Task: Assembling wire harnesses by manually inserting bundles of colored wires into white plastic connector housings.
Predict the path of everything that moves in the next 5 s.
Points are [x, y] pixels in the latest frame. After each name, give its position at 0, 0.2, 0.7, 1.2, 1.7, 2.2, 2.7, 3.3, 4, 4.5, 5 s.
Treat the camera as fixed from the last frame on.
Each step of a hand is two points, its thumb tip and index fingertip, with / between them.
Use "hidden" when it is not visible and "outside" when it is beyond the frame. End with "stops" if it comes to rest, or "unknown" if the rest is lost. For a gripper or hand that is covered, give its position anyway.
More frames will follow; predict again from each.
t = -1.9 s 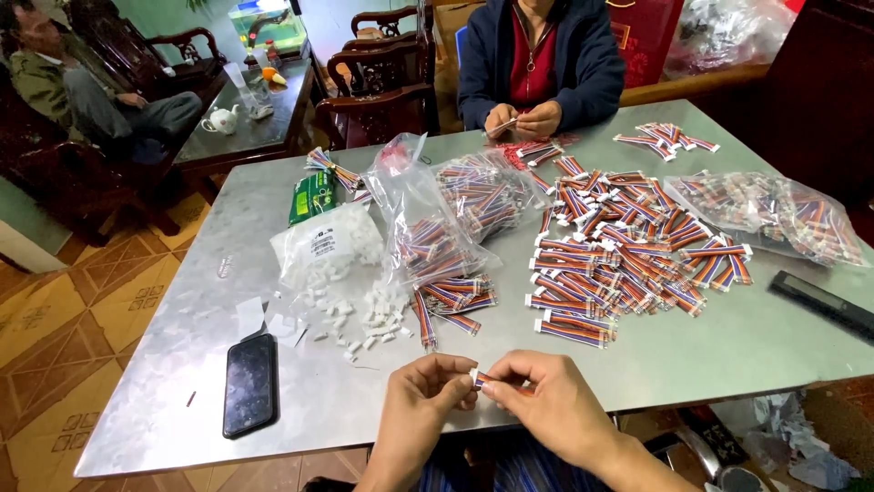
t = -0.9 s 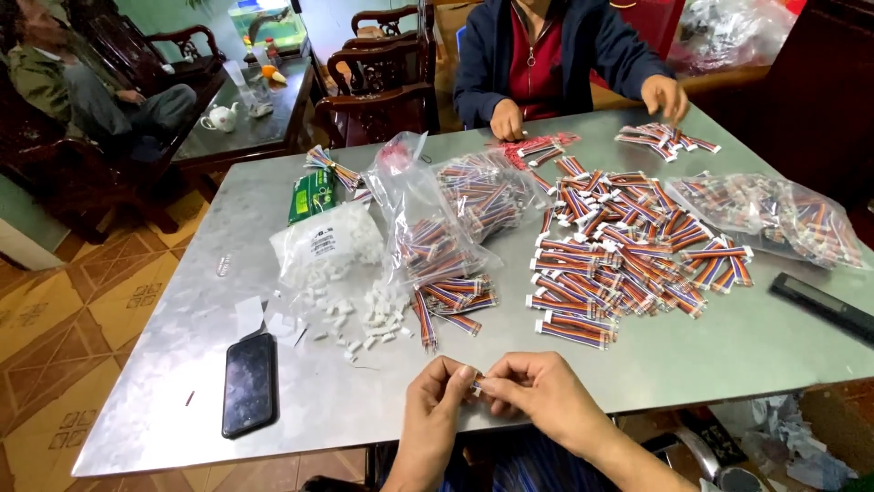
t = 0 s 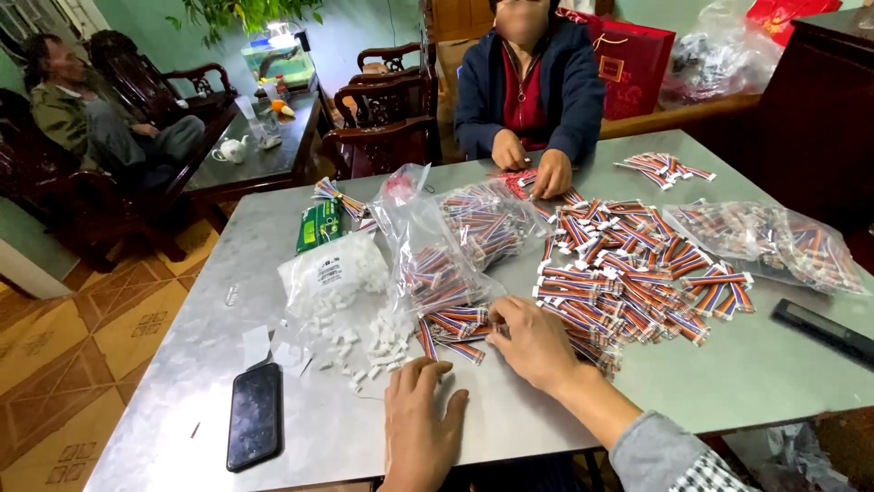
multicolored ribbon wire bundle: hidden [474, 348] [490, 362] [501, 393] [497, 444] [493, 427] [513, 398] [508, 405] [517, 410] [510, 415] [506, 412]
white plastic connector housing: hidden hidden hidden hidden hidden hidden [401, 361] [471, 393] [482, 401] stops
left hand: [461, 393]/[451, 369] [462, 390]/[453, 370] [486, 397]/[488, 405] [498, 420]/[496, 436] [488, 410]/[487, 407] [474, 399]/[471, 411] [416, 366]/[415, 352] [466, 388]/[475, 378] [477, 394]/[485, 388] [483, 413]/[492, 400] [478, 407]/[486, 396]
right hand: [489, 337]/[496, 324] [499, 349]/[492, 352] [481, 389]/[482, 390] [489, 411]/[494, 421] [479, 423]/[492, 437] [479, 418]/[479, 430] [501, 399]/[505, 411] [496, 400]/[490, 411] [499, 403]/[499, 416] [500, 410]/[509, 428] [494, 410]/[494, 418]

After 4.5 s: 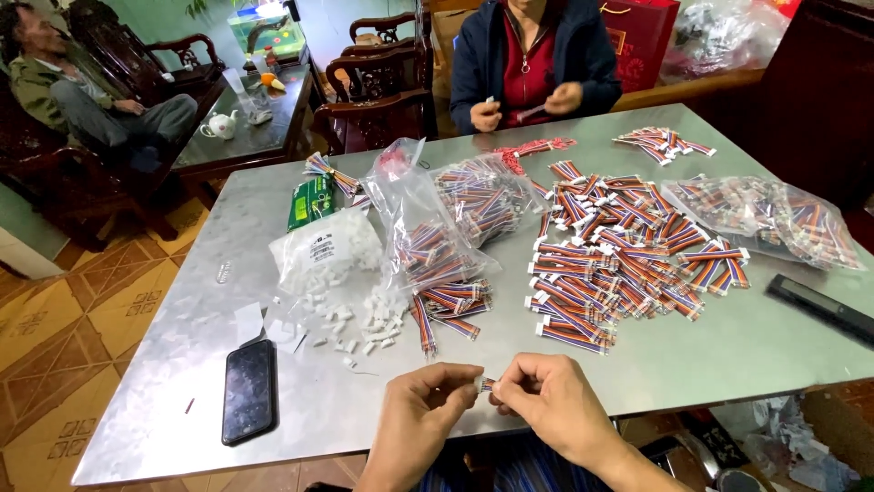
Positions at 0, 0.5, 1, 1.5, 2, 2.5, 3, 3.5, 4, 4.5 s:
multicolored ribbon wire bundle: [503, 390] [498, 387] [498, 386] [504, 388] [499, 390] [490, 390] [488, 394] [484, 391] hidden hidden
left hand: [475, 388]/[485, 375] [470, 382]/[478, 371] [475, 381]/[485, 375] [473, 381]/[482, 372] [471, 379]/[481, 373] [478, 373]/[485, 386] [475, 375]/[471, 395] [471, 372]/[476, 386] [465, 371]/[448, 340] [455, 355]/[453, 340]
right hand: [492, 385]/[501, 402] [486, 385]/[486, 392] [488, 379]/[485, 391] [485, 391]/[490, 402] [486, 388]/[486, 394] [482, 387]/[489, 407] [478, 389]/[485, 405] [475, 386]/[481, 401] [475, 293]/[480, 277] [487, 288]/[495, 291]

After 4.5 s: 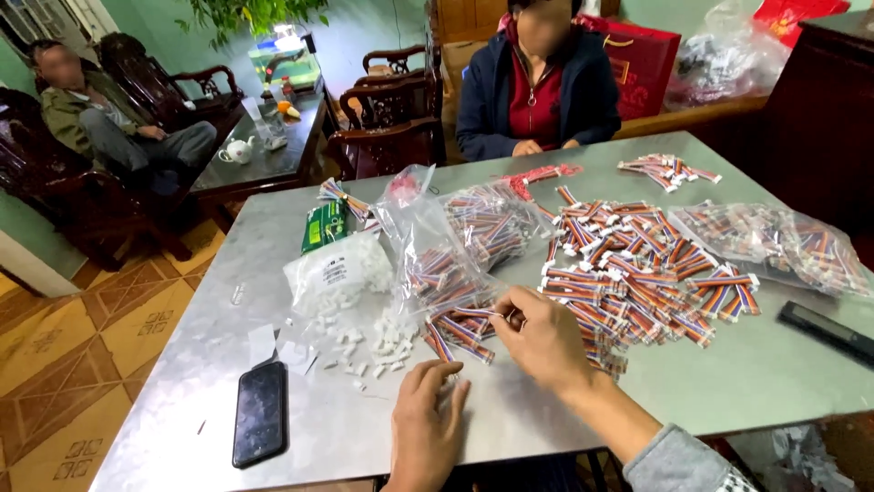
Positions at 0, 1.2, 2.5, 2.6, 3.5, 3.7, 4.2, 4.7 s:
multicolored ribbon wire bundle: [478, 314] [499, 403] [513, 403] [510, 406] [516, 411] [517, 412] stops
white plastic connector housing: hidden hidden [361, 381] [360, 381] [481, 401] [483, 404] [488, 411] [488, 412]
left hand: [464, 383]/[462, 368] [503, 435]/[499, 441] [384, 379]/[370, 372] [379, 375]/[372, 377] [477, 398]/[486, 387] [479, 401]/[488, 393] [484, 414]/[492, 400] [483, 414]/[495, 408]
right hand: [495, 316]/[503, 319] [488, 408]/[496, 421] [500, 403]/[501, 414] [499, 406]/[500, 417] [498, 408]/[496, 420] [498, 407]/[496, 422] [502, 414]/[507, 430] [498, 413]/[497, 423]

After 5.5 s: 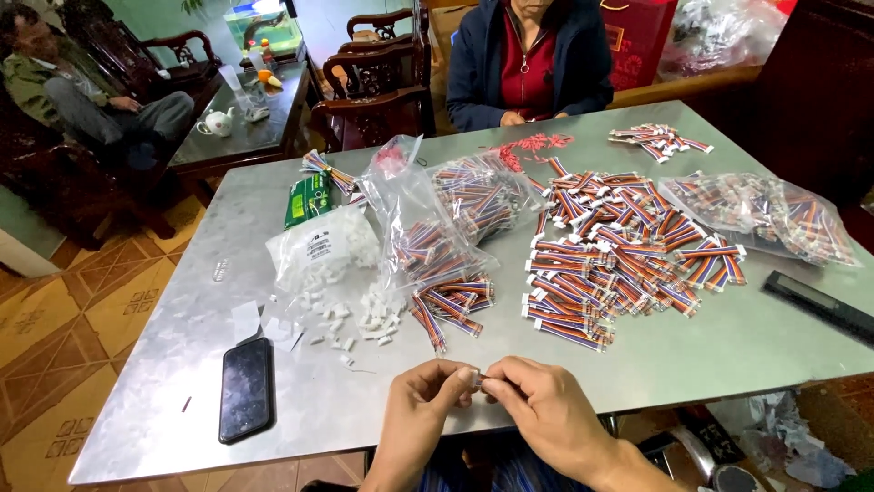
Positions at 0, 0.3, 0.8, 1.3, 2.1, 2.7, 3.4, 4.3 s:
multicolored ribbon wire bundle: [497, 385] [488, 389] [539, 329] [540, 326] stops
multicolored ribbon wire bundle: hidden hidden hidden [466, 289] [482, 357] [493, 398] [477, 395] [496, 373]
left hand: [470, 371]/[477, 381] [472, 373]/[478, 393] [449, 360]/[430, 325] [462, 372]/[450, 341] [486, 385]/[488, 395] [487, 414]/[492, 420] [463, 377]/[461, 390] [458, 375]/[459, 369]
right hand: [484, 384]/[484, 394] [480, 384]/[487, 404] [522, 326]/[521, 330] [485, 292]/[480, 290] [473, 376]/[473, 380] [478, 383]/[488, 396] [468, 391]/[469, 403] [483, 372]/[482, 385]

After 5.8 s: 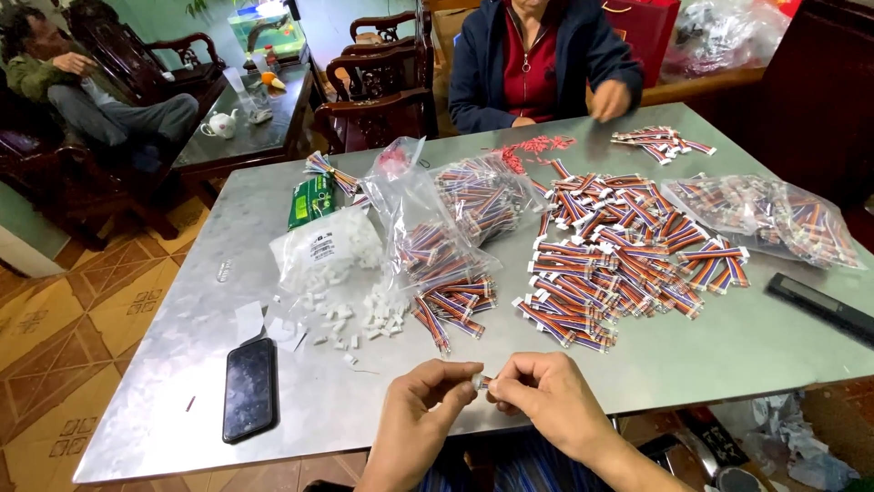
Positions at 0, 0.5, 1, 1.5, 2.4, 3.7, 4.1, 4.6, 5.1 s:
multicolored ribbon wire bundle: [503, 387] [501, 383] [503, 386] [498, 388] [498, 378] [548, 324] stops
multicolored ribbon wire bundle: hidden hidden hidden hidden hidden [449, 344] [477, 362] [488, 395] [490, 433]
left hand: [471, 386]/[483, 369] [469, 381]/[484, 369] [470, 378]/[483, 370] [470, 380]/[478, 374] [467, 373]/[475, 372] [452, 365]/[450, 368] [471, 385]/[477, 385] [479, 413]/[483, 420] [484, 403]/[476, 406]
right hand: [490, 384]/[495, 403] [488, 382]/[487, 393] [483, 387]/[484, 402] [484, 385]/[486, 390] [491, 378]/[491, 389] [471, 334]/[464, 327] [468, 377]/[460, 383] [475, 381]/[488, 404] [469, 414]/[490, 427]

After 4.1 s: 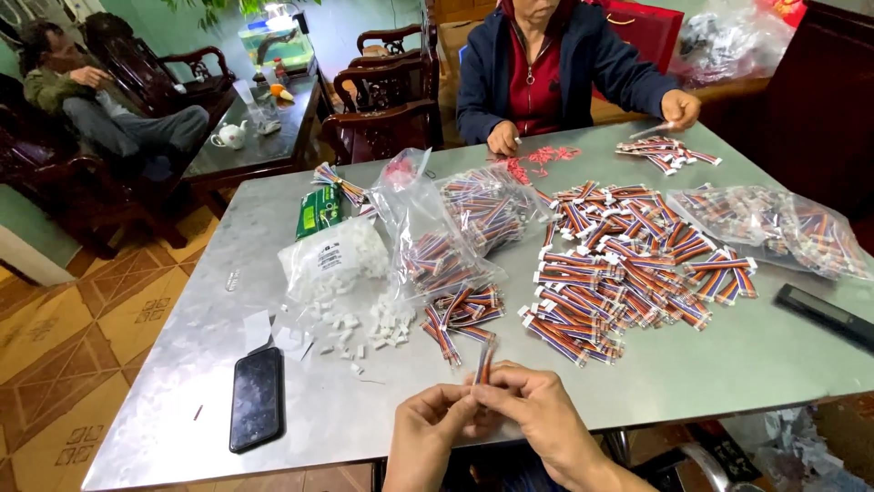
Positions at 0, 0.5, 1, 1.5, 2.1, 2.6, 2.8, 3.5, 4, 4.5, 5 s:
multicolored ribbon wire bundle: [482, 374] [494, 408] [496, 446] [496, 429] [513, 386] [501, 395] [502, 395] [506, 397] stops
white plastic connector housing: hidden hidden hidden hidden [353, 367] [428, 382] [462, 389] [473, 387] [477, 394] stops
left hand: [476, 397]/[482, 397] [485, 426]/[489, 433] [489, 416]/[482, 419] [478, 396]/[475, 405] [350, 376]/[355, 362] [411, 383]/[417, 376] [457, 386]/[466, 381] [468, 383]/[477, 375] [472, 387]/[478, 382] [475, 398]/[481, 389] [476, 394]/[482, 389]
right hand: [474, 389]/[465, 395] [480, 393]/[494, 417] [474, 426]/[495, 440] [475, 411]/[490, 430] [498, 388]/[505, 403] [489, 392]/[496, 408] [486, 397]/[483, 409] [491, 397]/[491, 410] [492, 397]/[492, 413] [492, 403]/[499, 417] [488, 397]/[488, 410]

